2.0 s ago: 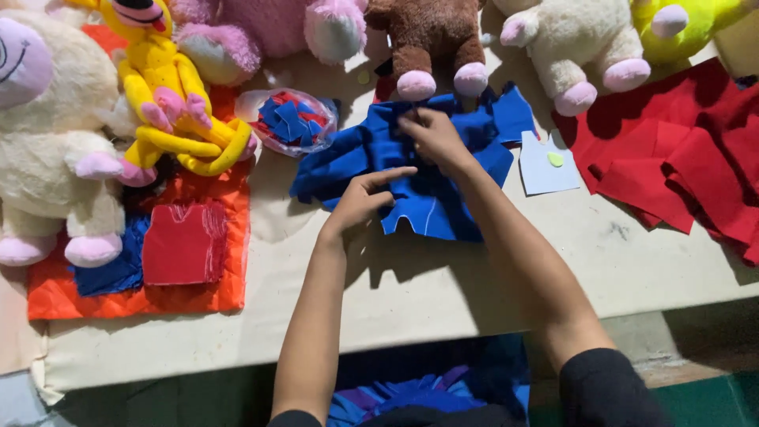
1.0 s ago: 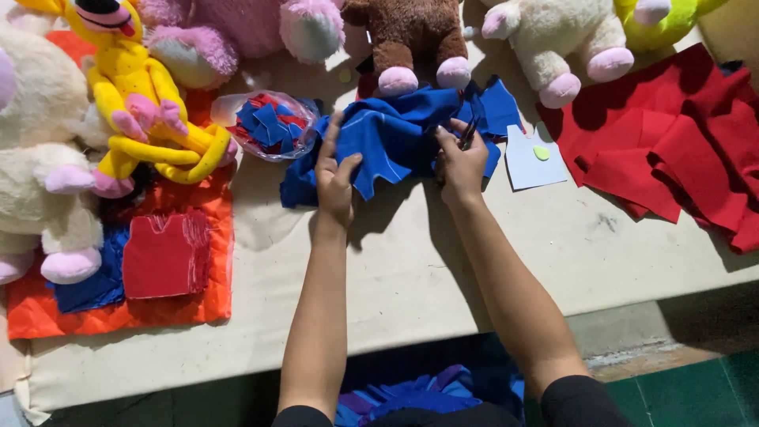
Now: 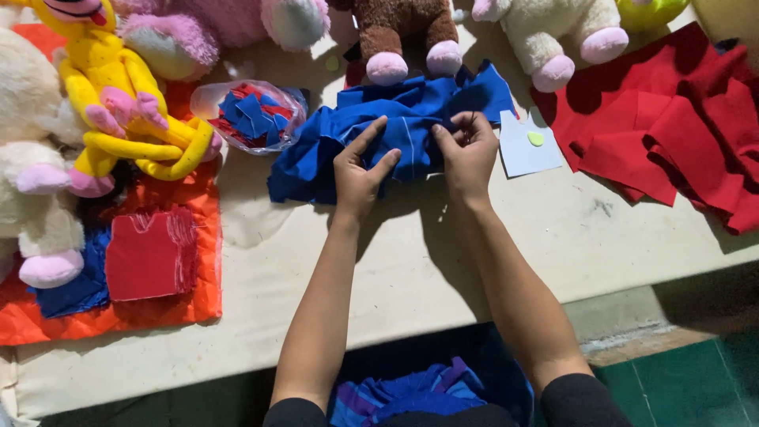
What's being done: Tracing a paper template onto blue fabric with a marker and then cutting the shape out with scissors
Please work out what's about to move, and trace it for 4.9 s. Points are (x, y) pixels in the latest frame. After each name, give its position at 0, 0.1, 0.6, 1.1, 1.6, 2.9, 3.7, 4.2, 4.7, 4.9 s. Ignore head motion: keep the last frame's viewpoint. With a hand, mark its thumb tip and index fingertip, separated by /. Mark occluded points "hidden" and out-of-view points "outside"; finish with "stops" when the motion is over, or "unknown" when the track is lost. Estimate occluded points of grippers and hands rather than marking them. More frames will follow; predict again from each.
small dark scissors: (463, 134) (462, 132) (439, 134) (448, 154) (416, 176) stops
left hand: (400, 151)/(382, 116) (400, 152)/(393, 120) (410, 157)/(404, 130) (392, 148)/(396, 123) (384, 139)/(357, 109) (405, 160)/(368, 104) (408, 159)/(366, 105) (412, 161)/(368, 104) (414, 163)/(366, 104) (417, 168)/(371, 106)
right hand: (437, 127)/(449, 122) (437, 127)/(450, 116) (425, 130)/(437, 113) (435, 149)/(433, 141) (423, 162)/(403, 173) (423, 158)/(408, 181) (421, 156)/(414, 187) (424, 157)/(417, 188) (423, 155)/(412, 176) (425, 154)/(414, 174)

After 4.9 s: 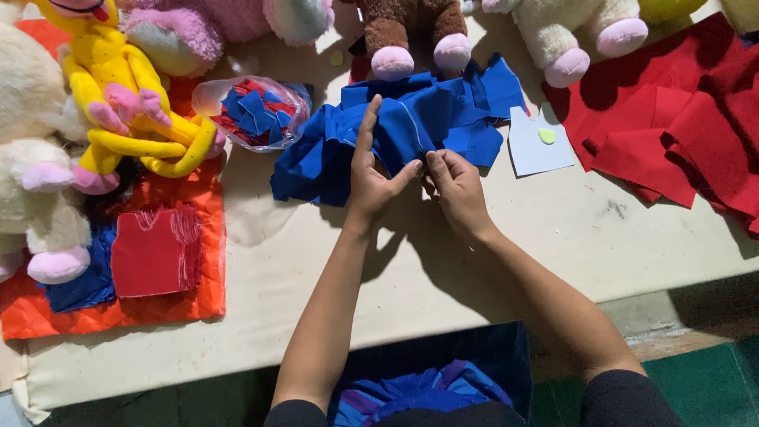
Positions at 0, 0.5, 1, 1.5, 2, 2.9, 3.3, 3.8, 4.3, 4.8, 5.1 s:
small dark scissors: (426, 172) (428, 173) (430, 173) (444, 161) (439, 163) (432, 171) (434, 172) (437, 174) (441, 176) stops
left hand: (423, 165)/(375, 101) (424, 163)/(376, 100) (425, 162)/(376, 100) (413, 155)/(360, 96) (426, 163)/(377, 100) (429, 163)/(377, 99) (432, 165)/(375, 104) (433, 166)/(375, 108) (437, 168)/(380, 109) (440, 173)/(386, 112) (443, 175)/(389, 111)
right hand: (431, 150)/(420, 171) (434, 149)/(424, 172) (432, 149)/(429, 177) (458, 147)/(446, 182) (443, 147)/(438, 181) (437, 149)/(429, 176) (440, 147)/(430, 176) (440, 145)/(434, 177) (443, 142)/(438, 176) (447, 139)/(440, 174) (449, 138)/(441, 169)

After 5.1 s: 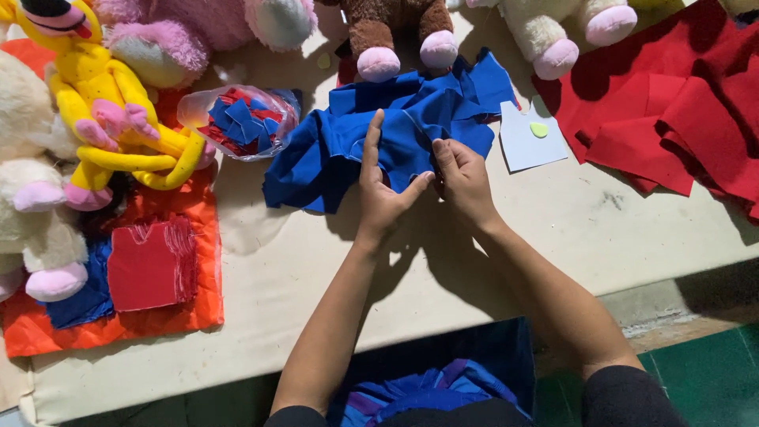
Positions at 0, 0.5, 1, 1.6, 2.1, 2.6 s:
small dark scissors: (438, 177) (440, 174) (448, 163) (427, 160) stops
left hand: (434, 175)/(375, 113) (433, 178)/(380, 113) (407, 166)/(355, 104) (410, 156)/(397, 124) (408, 160)/(383, 115) (408, 162)/(373, 114)
right hand: (438, 137)/(432, 169) (438, 136)/(434, 164) (457, 149)/(461, 175) (436, 145)/(412, 150) (424, 150)/(413, 172) (428, 146)/(433, 172)

